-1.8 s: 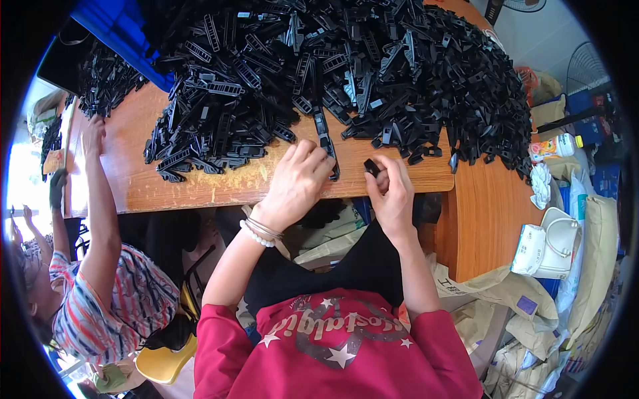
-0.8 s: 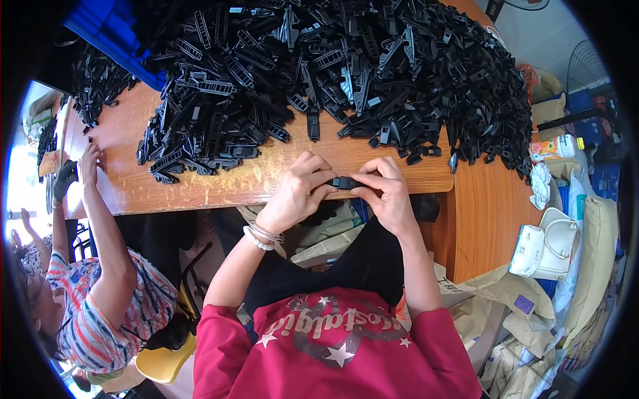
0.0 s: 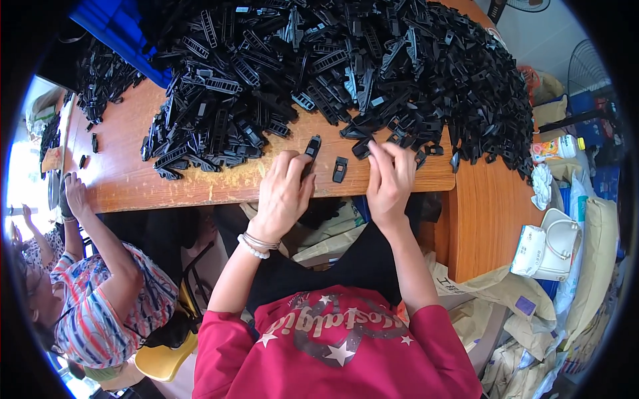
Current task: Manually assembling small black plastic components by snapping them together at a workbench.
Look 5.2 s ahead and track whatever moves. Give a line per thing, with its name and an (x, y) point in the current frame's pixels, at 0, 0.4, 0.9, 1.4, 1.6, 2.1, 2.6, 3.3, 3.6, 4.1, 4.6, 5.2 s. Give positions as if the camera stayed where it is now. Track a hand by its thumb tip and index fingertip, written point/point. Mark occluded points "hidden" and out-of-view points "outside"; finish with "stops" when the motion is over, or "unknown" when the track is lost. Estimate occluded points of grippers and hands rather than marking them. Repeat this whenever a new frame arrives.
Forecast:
long black plastic clip body: (310, 155) (311, 166) (308, 182) (298, 181) (295, 185) hidden hidden hidden hidden hidden hidden hidden
small black plastic cap: (339, 170) (354, 165) (333, 183) (311, 182) (309, 183) hidden hidden hidden hidden hidden hidden hidden
long black plastic clip body: hidden hidden hidden hidden hidden hidden (282, 157) (300, 173) (310, 181) (318, 184) hidden hidden
small black plastic cap: (363, 148) (365, 148) (365, 148) (365, 148) (365, 148) (350, 144) (344, 154) (338, 152) (350, 156) (329, 186) hidden hidden
long black plastic clip body: hidden hidden hidden hidden hidden hidden (318, 158) (321, 157) (321, 157) (321, 157) (324, 177) (313, 175)
small black plastic cap: hidden hidden hidden hidden hidden hidden hidden hidden (345, 145) (345, 145) (338, 148) (325, 177)
left hand: (311, 177)/(310, 163) (302, 175)/(312, 150) (299, 184)/(302, 169) (295, 185)/(301, 172) (302, 196)/(301, 172) (266, 151)/(271, 130) (312, 181)/(312, 159) (305, 181)/(294, 172) (306, 188)/(304, 173) (316, 198)/(319, 180) (314, 180)/(315, 163) (310, 182)/(312, 169)
right hand: (367, 159)/(369, 146) (355, 169)/(349, 152) (336, 193)/(337, 176) (317, 194)/(320, 178) (318, 195)/(319, 183) (359, 159)/(352, 150) (355, 155)/(351, 137) (340, 159)/(342, 144) (352, 171)/(354, 154) (334, 199)/(333, 182) (345, 154)/(346, 146) (329, 183)/(326, 167)

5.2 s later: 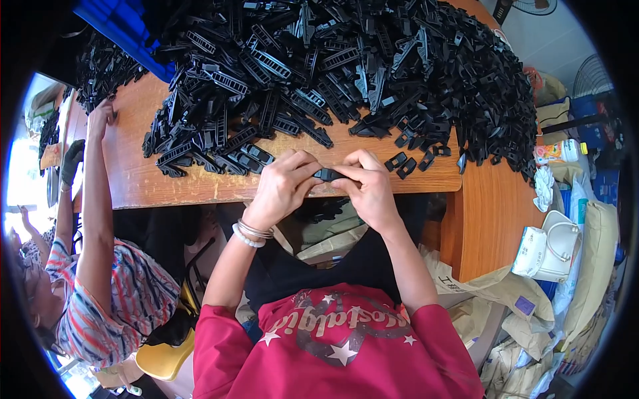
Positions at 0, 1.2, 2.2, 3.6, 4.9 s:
long black plastic clip body: hidden hidden (303, 135) (326, 167) hidden
left hand: (317, 181)/(319, 168) (323, 177)/(326, 160) (295, 141)/(300, 129) (321, 176)/(322, 163) (306, 191)/(317, 176)
right hand: (336, 182)/(333, 166) (380, 162)/(372, 146) (393, 153)/(396, 148) (352, 174)/(351, 161) (361, 153)/(372, 138)

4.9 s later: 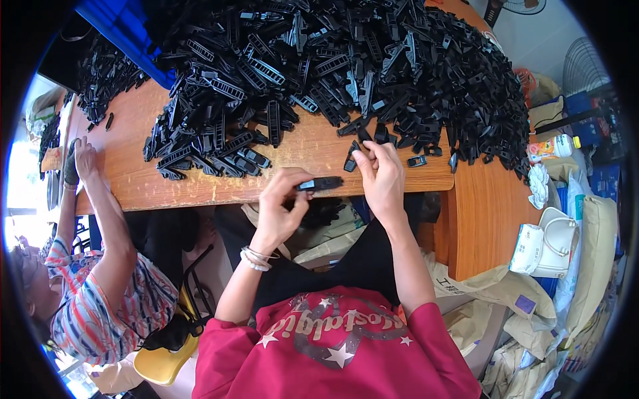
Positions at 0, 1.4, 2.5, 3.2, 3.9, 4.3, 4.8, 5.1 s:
small black plastic cap: (353, 156) (338, 177) hidden hidden hidden hidden hidden hidden
small black plastic cap: hidden (337, 151) (342, 168) (331, 171) hidden hidden hidden hidden
long black plastic clip body: hidden hidden hidden hidden hidden (310, 160) (322, 175) (319, 180)
small black plastic cap: hidden hidden hidden hidden hidden (382, 144) (345, 175) (333, 179)
left hand: (300, 193)/(310, 179) (322, 183)/(326, 170) (304, 176)/(302, 164) (303, 180)/(303, 169) (307, 169)/(301, 156) (327, 177)/(325, 171) (313, 181)/(316, 170) (318, 185)/(320, 172)
right hand: (353, 156)/(363, 141) (344, 183)/(341, 166) (343, 179)/(340, 161) (337, 176)/(333, 161) (341, 209)/(335, 199) (379, 149)/(386, 146) (345, 182)/(342, 166) (340, 186)/(337, 168)

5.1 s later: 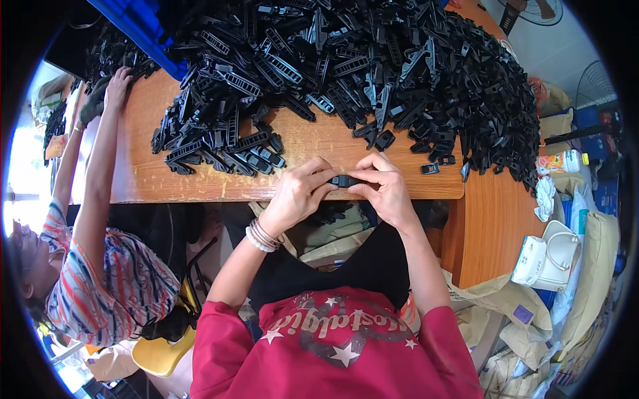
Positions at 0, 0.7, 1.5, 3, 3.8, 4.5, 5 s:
small black plastic cap: (384, 141) (380, 144) (374, 151) hidden hidden hidden hidden
long black plastic clip body: hidden hidden (272, 155) (323, 169) (325, 182) hidden hidden
small black plastic cap: hidden hidden hidden (375, 159) (344, 182) hidden hidden
long black plastic clip body: hidden hidden hidden (277, 133) (277, 133) (293, 141) (318, 169)
small black plastic cap: hidden hidden hidden (355, 150) (355, 150) (353, 151) (343, 162)
left hand: (329, 186)/(332, 173) (267, 140)/(267, 129) (322, 190)/(320, 177) (323, 185)/(325, 180) (315, 189)/(317, 174) (302, 154)/(298, 143) (304, 174)/(300, 161)
right hand: (352, 187)/(349, 170) (387, 149)/(383, 134) (370, 156)/(377, 142) (372, 163)/(377, 146) (351, 190)/(348, 173) (360, 159)/(354, 144) (346, 172)/(340, 156)

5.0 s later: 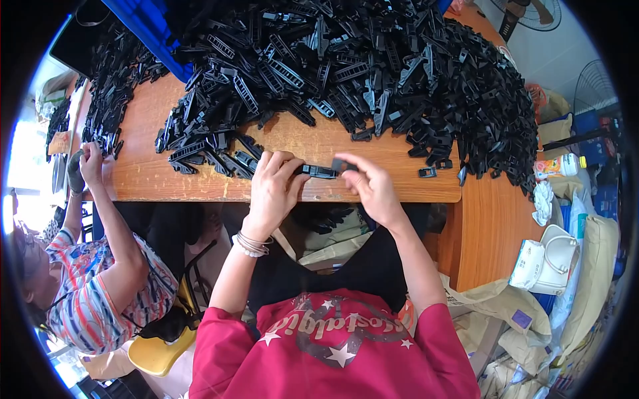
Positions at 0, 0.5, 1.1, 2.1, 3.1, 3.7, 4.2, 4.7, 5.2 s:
small black plastic cap: (342, 166) (321, 172) hidden hidden hidden hidden hidden hidden hidden
long black plastic clip body: hidden hidden (232, 163) (328, 177) hidden hidden hidden hidden hidden
small black plastic cap: (427, 173) (427, 173) (425, 171) (347, 181) hidden hidden hidden hidden hidden
long black plastic clip body: hidden hidden (267, 156) (297, 143) (323, 176) (321, 180) hidden hidden hidden
small black plastic cap: hidden hidden hidden (414, 154) (377, 156) (334, 180) hidden hidden hidden
long black plastic clip body: hidden hidden hidden (260, 133) (260, 133) (260, 133) (252, 136) (329, 172) (332, 179)
small black plastic cap: hidden hidden hidden hidden hidden hidden hidden (400, 166) (355, 168)
left hand: (304, 177)/(300, 164) (308, 181)/(310, 170) (257, 180)/(259, 156) (313, 178)/(315, 167) (310, 182)/(309, 171) (314, 186)/(318, 174) (276, 148)/(277, 131) (340, 190)/(341, 182) (320, 182)/(317, 169)
right hand: (345, 175)/(339, 160) (326, 179)/(323, 164) (428, 176)/(430, 167) (349, 192)/(350, 175) (374, 160)/(377, 153) (343, 186)/(342, 171) (415, 180)/(415, 174) (397, 168)/(404, 160) (368, 173)/(367, 177)

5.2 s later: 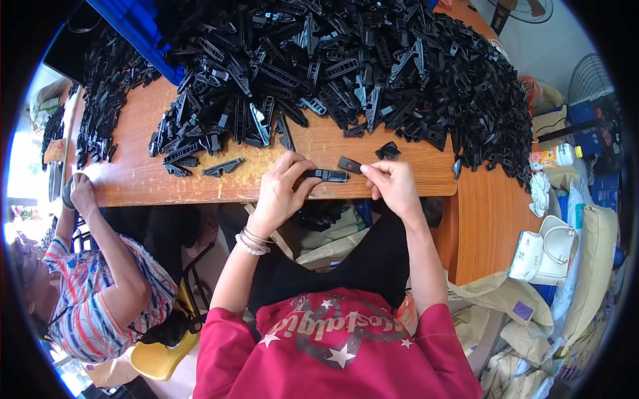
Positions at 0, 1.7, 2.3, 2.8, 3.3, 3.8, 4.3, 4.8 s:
small black plastic cap: hidden (359, 174) (336, 182) hidden hidden hidden hidden hidden
long black plastic clip body: hidden (269, 142) (269, 142) (286, 157) (310, 173) (303, 177) hidden hidden
small black plastic cap: (387, 151) (387, 151) (387, 151) (382, 146) (345, 161) (315, 177) hidden hidden
heap of long black plastic clip bodies: (198, 135) (198, 135) (198, 135) (198, 135) (198, 135) (198, 135) (198, 135) (247, 127)
left hand: (316, 180)/(312, 166) (312, 188)/(314, 172) (316, 187)/(320, 174) (285, 173)/(290, 158) (298, 180)/(293, 168) (305, 190)/(304, 175) (161, 112)/(163, 100) (243, 110)/(224, 95)
right hand: (363, 169)/(362, 173) (358, 178)/(357, 162) (344, 188)/(342, 173) (377, 156)/(383, 140) (345, 172)/(338, 156) (322, 187)/(319, 172) (262, 201)/(250, 188) (238, 195)/(231, 176)

